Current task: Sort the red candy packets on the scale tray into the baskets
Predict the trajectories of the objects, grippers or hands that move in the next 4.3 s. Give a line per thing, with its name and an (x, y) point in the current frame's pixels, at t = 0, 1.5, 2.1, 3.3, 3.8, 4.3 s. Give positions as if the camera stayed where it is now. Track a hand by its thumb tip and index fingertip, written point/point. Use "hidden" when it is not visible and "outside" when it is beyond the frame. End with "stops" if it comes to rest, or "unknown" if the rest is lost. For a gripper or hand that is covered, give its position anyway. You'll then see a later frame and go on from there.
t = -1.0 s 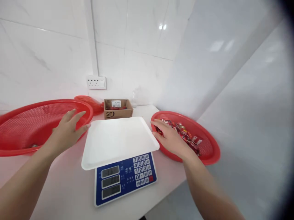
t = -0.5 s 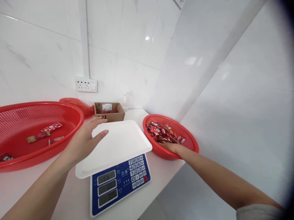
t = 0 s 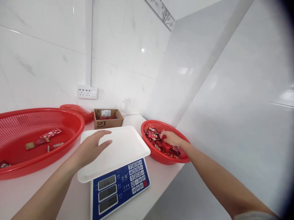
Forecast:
red bride-and-groom candy packet: hidden (103, 134) (117, 141) (123, 137) (120, 137) (121, 145)
left hand: (111, 138)/(111, 132) (104, 129)/(107, 126) (122, 145)/(122, 134) (117, 138)/(119, 142) (118, 139)/(121, 143) (125, 149)/(129, 153)
right hand: (158, 136)/(158, 134) (119, 148)/(115, 144) (119, 133)/(126, 142) (118, 144)/(117, 147) (124, 140)/(118, 144) (126, 139)/(128, 148)

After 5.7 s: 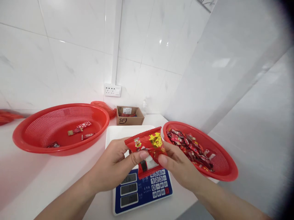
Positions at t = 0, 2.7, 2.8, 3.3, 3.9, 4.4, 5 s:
red bride-and-groom candy packet: (146, 151) (147, 138) (146, 138) (140, 128) (151, 129) (146, 128) (145, 124)
small black and red candy packet: hidden hidden (180, 134) (171, 118) (164, 118) (158, 125) (158, 125)
left hand: (151, 153)/(160, 150) (151, 151)/(135, 115) (151, 150)/(134, 115) (145, 136)/(124, 112) (152, 138)/(133, 111) (145, 124)/(146, 118) (149, 129)/(154, 128)
right hand: (155, 155)/(141, 149) (175, 140)/(172, 135) (175, 135)/(174, 127) (163, 118)/(165, 116) (160, 120)/(150, 122) (146, 130)/(140, 127) (147, 128)/(139, 131)

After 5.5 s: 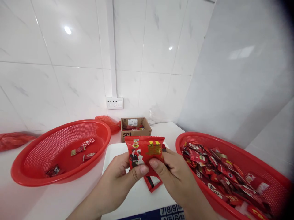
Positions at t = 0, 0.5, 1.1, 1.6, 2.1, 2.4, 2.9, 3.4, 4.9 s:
red bride-and-groom candy packet: (145, 154) (144, 151) (143, 150) (134, 154) (143, 162) (139, 157) (142, 145) (133, 151) hidden
small black and red candy packet: (164, 150) (164, 149) (164, 149) (156, 154) (164, 149) (160, 154) (160, 153) (162, 141) (137, 157)
left hand: (150, 164)/(157, 156) (151, 162)/(151, 168) (150, 164)/(152, 155) (136, 147)/(137, 140) (141, 152)/(147, 150) (137, 149)/(141, 144) (144, 157)/(150, 153) (132, 146)/(125, 126) (133, 149)/(134, 162)
right hand: (149, 157)/(141, 166) (147, 158)/(144, 171) (151, 154)/(153, 170) (141, 158)/(139, 157) (153, 149)/(156, 164) (143, 158)/(142, 163) (143, 157)/(140, 159) (154, 147)/(146, 138) (145, 159)/(143, 171)

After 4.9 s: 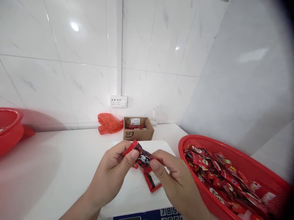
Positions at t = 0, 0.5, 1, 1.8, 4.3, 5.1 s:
small black and red candy packet: (141, 156) (150, 163) (147, 165) (149, 154) (124, 188) (126, 186)
left hand: (137, 147)/(137, 161) (155, 165)/(151, 175) (149, 156)/(149, 167) (151, 159)/(147, 165) (135, 163)/(133, 170) (141, 155)/(148, 144)
right hand: (149, 158)/(147, 171) (155, 152)/(155, 164) (148, 160)/(163, 178) (154, 152)/(155, 164) (199, 184)/(198, 181) (157, 161)/(148, 153)

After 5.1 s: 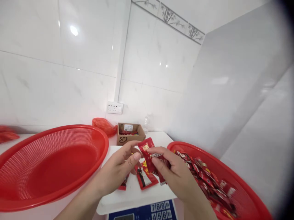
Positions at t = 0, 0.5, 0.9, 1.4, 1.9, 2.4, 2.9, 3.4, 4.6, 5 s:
red and gold candy packet: (149, 153) (135, 146) (137, 156) (139, 151) (139, 146) (140, 150) (138, 166) (139, 177) stops
dark red nougat packet with white circle: hidden hidden hidden hidden hidden hidden hidden (156, 159) (138, 153) (137, 147)
dark red packet with polka-dot edges: (163, 174) (154, 161) (156, 165) (161, 160) (159, 161) (160, 168) (167, 159) (162, 155) hidden hidden
left hand: (141, 152)/(145, 145) (132, 140)/(135, 143) (143, 150)/(140, 151) (141, 150)/(138, 142) (138, 154)/(135, 143) (140, 151)/(138, 141) (135, 167)/(138, 169) (147, 167)/(147, 161) (147, 155)/(145, 160) (140, 147)/(141, 151)
right hand: (153, 157)/(145, 152) (146, 152)/(143, 148) (145, 153)/(144, 161) (150, 154)/(145, 150) (151, 151)/(148, 147) (147, 156)/(153, 169) (168, 144)/(163, 141) (157, 146)/(153, 140) (145, 155)/(140, 160) (142, 156)/(137, 165)

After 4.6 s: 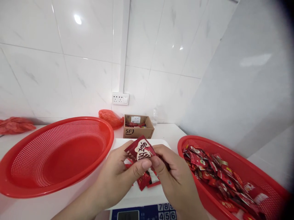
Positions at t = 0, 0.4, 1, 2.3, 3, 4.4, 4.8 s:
dark red nougat packet with white circle: (141, 152) (140, 145) (153, 156) (154, 148) (155, 160) (165, 174) hidden
left hand: (151, 156)/(150, 160) (143, 145)/(145, 149) (152, 156)/(147, 164) (129, 134)/(129, 144) (148, 161)/(148, 157) (191, 145)/(198, 133) (200, 159)/(206, 155)
right hand: (150, 155)/(143, 159) (146, 156)/(140, 165) (159, 148)/(154, 161) (158, 146)/(161, 155) unknown

